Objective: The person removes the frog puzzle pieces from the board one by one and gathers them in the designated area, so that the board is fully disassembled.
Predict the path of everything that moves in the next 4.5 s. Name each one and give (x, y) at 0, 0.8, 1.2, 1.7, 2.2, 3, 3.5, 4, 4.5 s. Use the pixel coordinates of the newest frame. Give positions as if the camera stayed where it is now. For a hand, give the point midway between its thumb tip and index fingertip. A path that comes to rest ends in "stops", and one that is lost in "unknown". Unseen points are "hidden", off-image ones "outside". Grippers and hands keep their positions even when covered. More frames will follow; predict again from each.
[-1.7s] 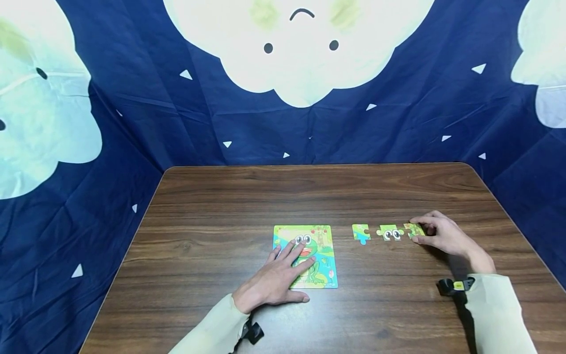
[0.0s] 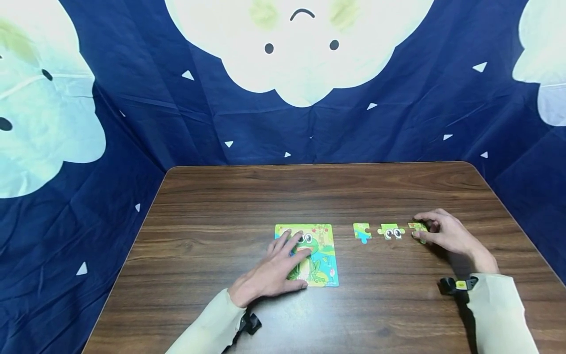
left hand: (303, 269) (283, 272) (275, 275) (272, 282) (271, 287) stops
right hand: (409, 226) (381, 221) (349, 223) (296, 238) (276, 248) (275, 255) stops

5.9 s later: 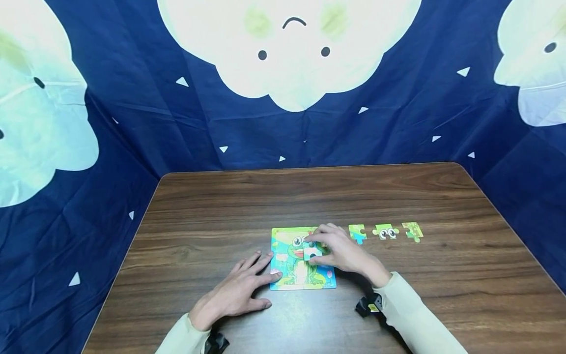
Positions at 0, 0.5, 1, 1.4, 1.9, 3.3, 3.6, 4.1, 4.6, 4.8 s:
blue puzzle piece with pink flower: (313, 252) (332, 252) (351, 254) (360, 256) stops
right hand: (298, 253) (318, 254) (338, 256) (348, 258) (351, 261) (350, 254) (344, 250) (315, 246) (296, 254) (293, 259)

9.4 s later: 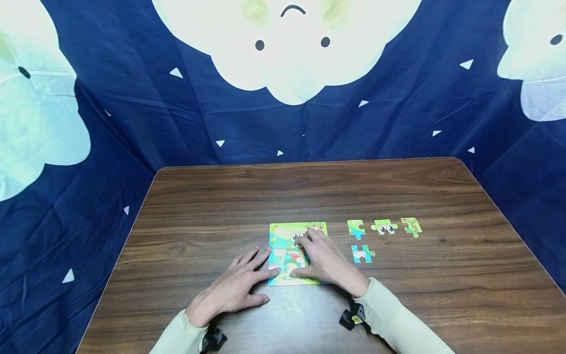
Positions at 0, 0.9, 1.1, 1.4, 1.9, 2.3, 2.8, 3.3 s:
frog mouth puzzle piece: (294, 258) (292, 257) (291, 257) (290, 256) (290, 256) (293, 257) (300, 253) (319, 248)
right hand: (285, 260) (284, 262) (282, 263) (281, 262) (281, 262) (283, 258) (290, 254) (310, 249)

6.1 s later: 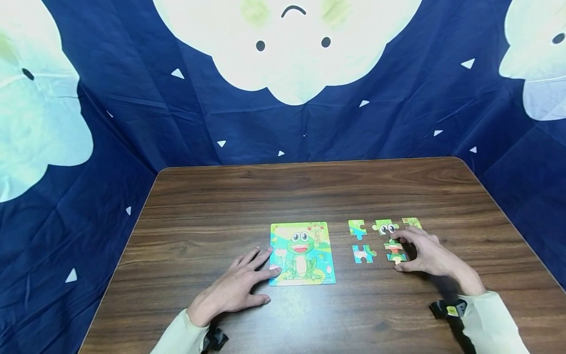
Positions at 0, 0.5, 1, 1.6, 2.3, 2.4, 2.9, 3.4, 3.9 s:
right hand: (387, 253) (387, 253) (387, 252) (386, 251) (376, 241) (371, 240) (347, 240) (323, 245) (307, 251)

